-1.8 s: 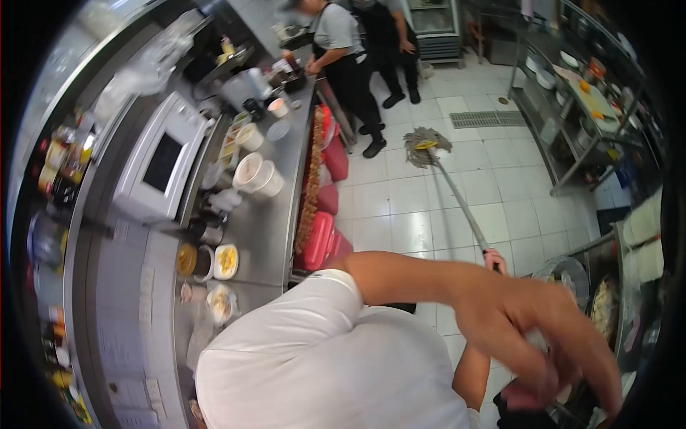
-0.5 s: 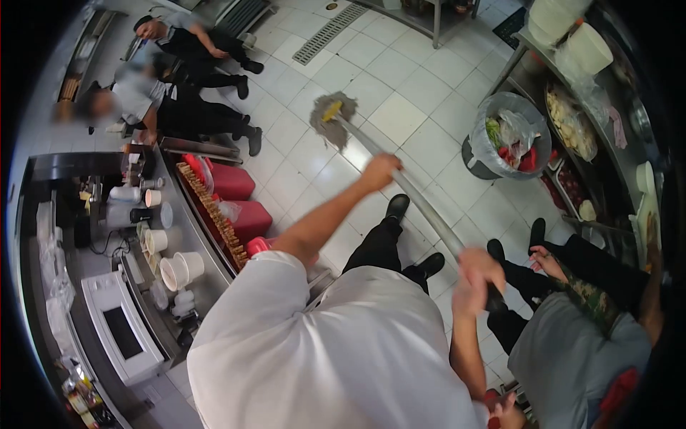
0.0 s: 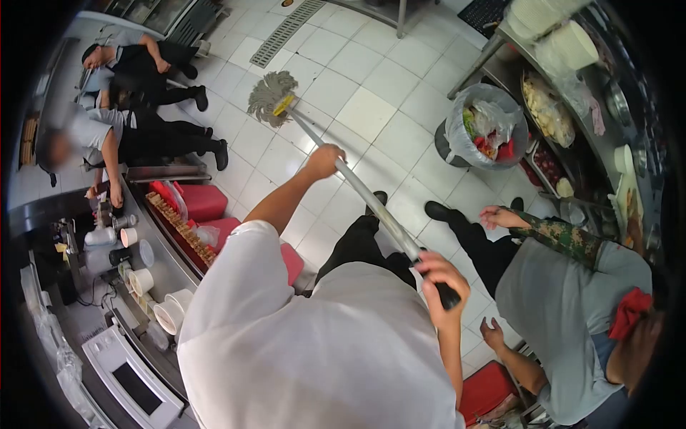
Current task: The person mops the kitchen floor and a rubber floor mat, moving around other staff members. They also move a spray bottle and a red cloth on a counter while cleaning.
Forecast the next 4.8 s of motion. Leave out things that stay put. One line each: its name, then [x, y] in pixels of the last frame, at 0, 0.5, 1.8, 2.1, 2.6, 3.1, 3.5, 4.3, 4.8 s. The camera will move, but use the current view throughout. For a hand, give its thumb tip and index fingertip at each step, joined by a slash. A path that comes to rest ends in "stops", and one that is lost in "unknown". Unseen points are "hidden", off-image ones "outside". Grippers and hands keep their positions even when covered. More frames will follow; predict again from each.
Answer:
string mop with long metal handle: [352, 178] [356, 302] [390, 346] [434, 370] [451, 358] [475, 288] [499, 295] [443, 249] [493, 297]
left hand: [341, 163]/[341, 162] [382, 264]/[369, 259] [385, 298]/[378, 295] [425, 338]/[421, 333] [434, 319]/[437, 316] [450, 267]/[452, 263] [514, 329]/[511, 323] [448, 245]/[449, 233] [506, 289]/[503, 286]
right hand: [424, 279]/[430, 282] outside outside outside outside [546, 380]/[543, 376] [594, 418]/[591, 416] [499, 303]/[500, 299] [579, 376]/[572, 376]

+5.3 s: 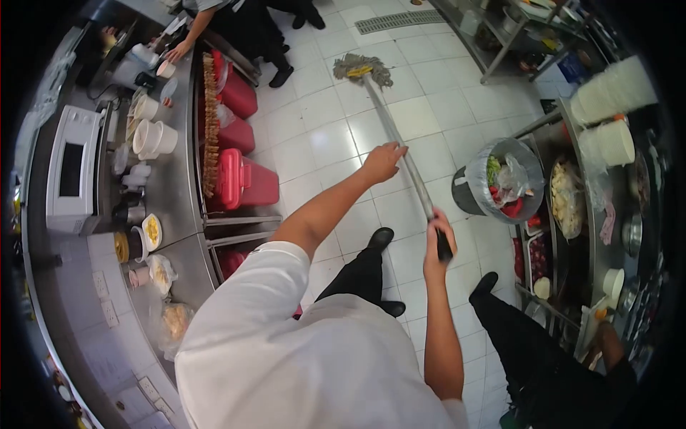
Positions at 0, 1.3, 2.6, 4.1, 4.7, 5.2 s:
string mop with long metal handle: [392, 135] hidden [445, 404] hidden outside outside

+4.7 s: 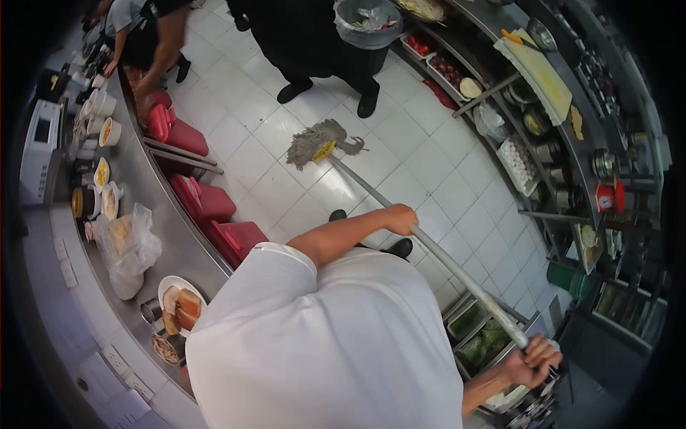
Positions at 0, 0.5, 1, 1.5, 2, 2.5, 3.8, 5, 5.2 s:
string mop with long metal handle: [418, 233] [463, 273] [495, 290] [320, 177] [385, 209] [491, 284] hidden [240, 153] [211, 144]
left hand: [411, 233]/[407, 231] [446, 265]/[442, 260] [474, 276]/[468, 273] [347, 186]/[344, 174] [407, 204]/[404, 191] [498, 279]/[495, 276] unknown
right hand: [549, 362]/[542, 366] [574, 367]/[567, 369] [606, 374]/[599, 371] [368, 230]/[377, 230] [500, 278]/[504, 278] [605, 382]/[601, 369] unknown

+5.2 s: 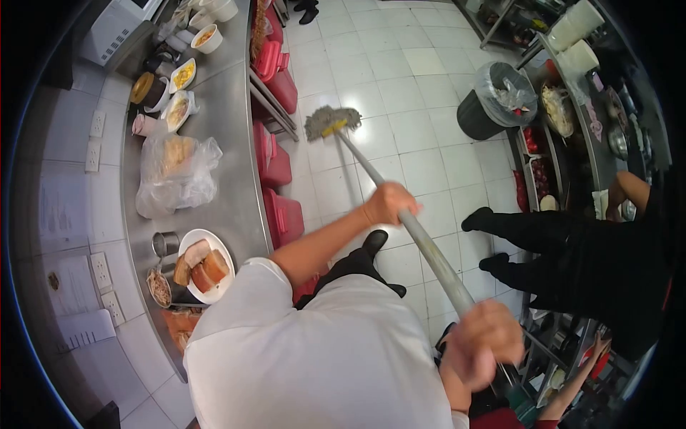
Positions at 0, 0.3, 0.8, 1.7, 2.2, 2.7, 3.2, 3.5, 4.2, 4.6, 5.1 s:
string mop with long metal handle: [379, 182] [337, 152] [361, 329] [414, 208] [434, 220] [447, 263] [370, 282] [357, 236] [297, 187] [320, 268] [276, 375]
left hand: [418, 206]/[404, 212] [361, 164]/[351, 167] [409, 292]/[391, 302] [383, 174]/[383, 173] [416, 193]/[412, 192] [405, 214]/[398, 211] [373, 226]/[357, 228] [373, 206]/[356, 207] [355, 193]/[336, 193] [347, 216]/[340, 201] outside
right hand: [482, 344]/[478, 347] [365, 246]/[371, 254] outside [455, 300]/[457, 306] [515, 371]/[514, 369] [518, 387]/[509, 388] outside outside outside outside [266, 303]/[262, 296]

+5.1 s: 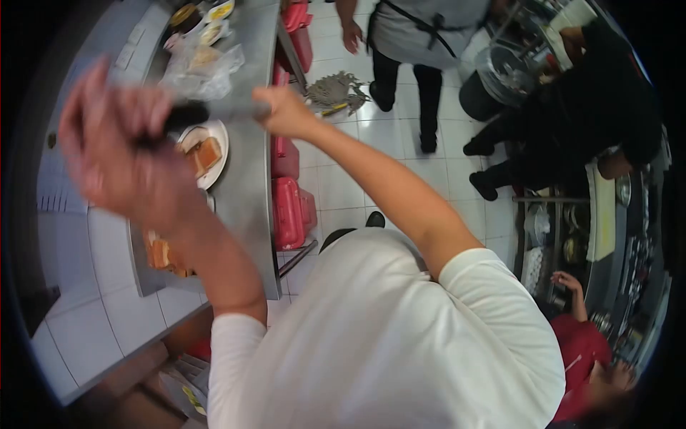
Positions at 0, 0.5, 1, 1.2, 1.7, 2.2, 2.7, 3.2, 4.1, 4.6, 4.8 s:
string mop with long metal handle: [253, 109] [272, 239] [271, 357] [282, 290] [279, 255] [305, 335] [342, 221] [275, 348] [316, 342] [222, 376] [245, 362]
left hand: [94, 102]/[101, 66] outside/[160, 414] outside outside outside outside [268, 391]/[282, 388] outside [214, 404]/[226, 406] outside [138, 422]/[138, 418]
right hand: [259, 116]/[258, 106] [281, 220]/[283, 216] [299, 317]/[295, 315] [303, 259]/[298, 255] [294, 236]/[291, 232] [316, 325]/[317, 321] [339, 205]/[341, 201] [291, 316]/[291, 313] [344, 301]/[351, 301] [241, 345]/[239, 341] [264, 332]/[262, 328]

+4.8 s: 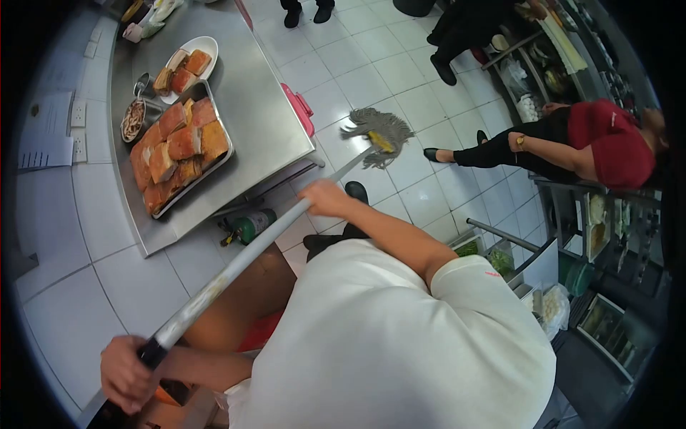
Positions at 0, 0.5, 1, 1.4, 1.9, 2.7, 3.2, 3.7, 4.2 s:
string mop with long metal handle: [301, 206] [384, 167] [252, 335] [281, 335] [394, 303] [262, 378] [286, 357] [211, 369] [224, 356]
left hand: [139, 412]/[138, 404] [267, 274]/[292, 282] outside outside [284, 375]/[291, 371] outside [186, 416]/[183, 413] outside [156, 400]/[160, 402]
right hand: [311, 207]/[306, 202] [386, 152]/[392, 154] [266, 293]/[260, 289] [285, 300]/[281, 296] [400, 261]/[405, 263] [283, 324]/[285, 324] [308, 310]/[312, 311] [234, 336]/[233, 329] [259, 317]/[261, 315]

